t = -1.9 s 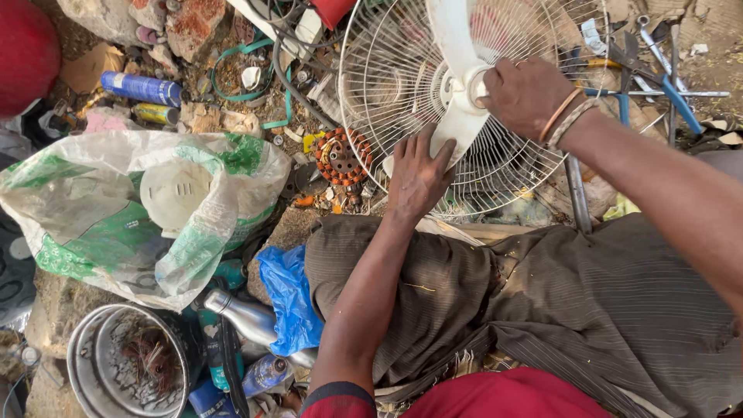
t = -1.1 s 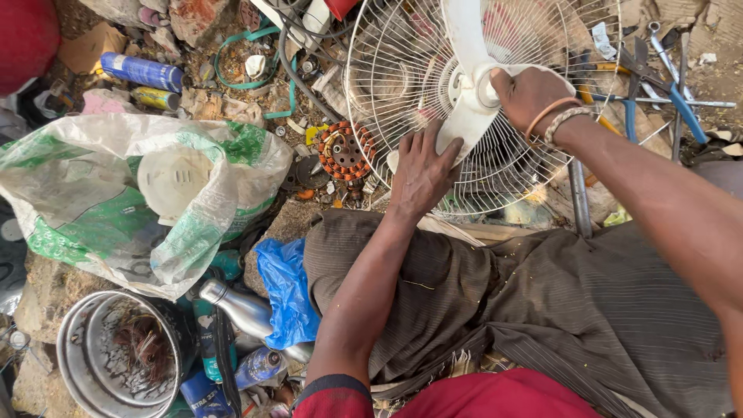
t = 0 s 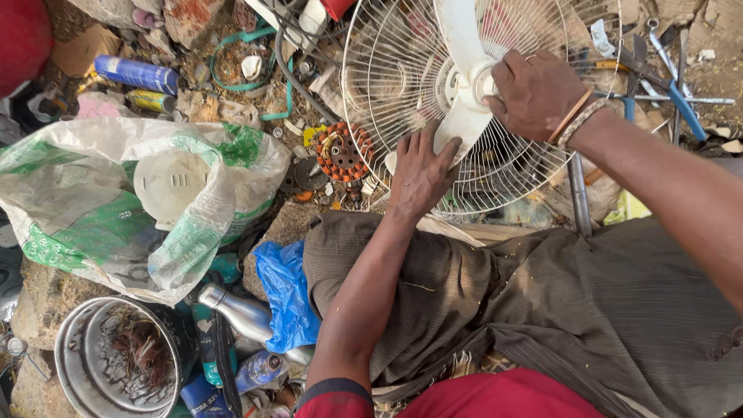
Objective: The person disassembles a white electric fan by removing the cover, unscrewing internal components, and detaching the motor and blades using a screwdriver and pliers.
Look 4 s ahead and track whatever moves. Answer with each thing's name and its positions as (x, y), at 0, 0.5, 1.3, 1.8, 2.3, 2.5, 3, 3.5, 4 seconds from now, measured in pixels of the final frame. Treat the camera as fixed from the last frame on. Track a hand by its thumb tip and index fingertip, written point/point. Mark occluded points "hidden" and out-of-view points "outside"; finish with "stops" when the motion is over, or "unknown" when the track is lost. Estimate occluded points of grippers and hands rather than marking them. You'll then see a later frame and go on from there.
right hand: (484, 95)/(513, 80) (485, 104)/(513, 77) (486, 82)/(519, 89) (491, 77)/(520, 84) (486, 86)/(519, 95) (482, 97)/(503, 79) (479, 92)/(505, 75) (483, 86)/(520, 82) (479, 90)/(509, 75)

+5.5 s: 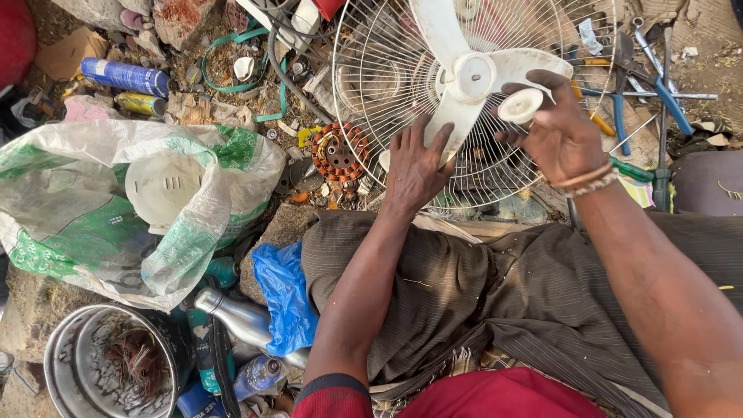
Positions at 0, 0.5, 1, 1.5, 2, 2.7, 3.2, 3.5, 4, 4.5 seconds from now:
white round fan blade cap: (520, 106) (546, 179) (567, 189) (579, 219) (595, 227) (590, 227) (569, 205) (544, 189) (536, 173) (540, 170)
white three-blade fan propeller: (474, 77) (474, 77) (474, 77) (474, 77) (474, 77) (474, 77) (474, 77) (474, 77) (453, 78) (456, 76)
small metal insert: hidden hidden hidden hidden hidden (560, 212) (402, 143) hidden hidden hidden
left hand: (450, 163)/(449, 123) (436, 159)/(431, 117) (494, 285)/(491, 277) (565, 254)/(570, 232) (574, 261)/(600, 242) (547, 223)/(540, 214) (407, 152)/(388, 141) (371, 112)/(339, 91) (429, 115)/(411, 114) (437, 117)/(419, 117)
right hand: (525, 114)/(522, 81) (539, 199)/(531, 149) (561, 223)/(558, 159) (573, 257)/(566, 185) (584, 264)/(585, 194) (593, 258)/(572, 197) (585, 239)/(553, 176) (556, 211)/(532, 178) (548, 177)/(543, 166) (562, 181)/(550, 158)

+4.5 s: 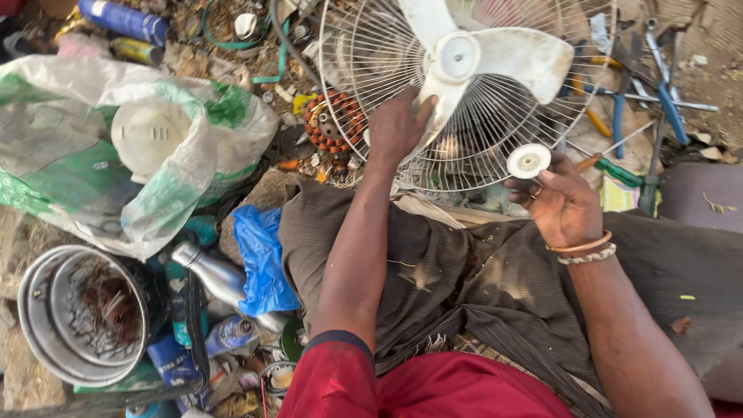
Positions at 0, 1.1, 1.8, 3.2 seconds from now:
white round fan blade cap: (528, 161) (536, 164) (567, 161) hidden
left hand: (435, 98)/(417, 97) (447, 132)/(413, 78) (437, 101)/(403, 76) (437, 74)/(428, 58)
right hand: (548, 175)/(540, 151) (572, 168)/(541, 143) (588, 159)/(579, 143) (545, 139)/(562, 142)

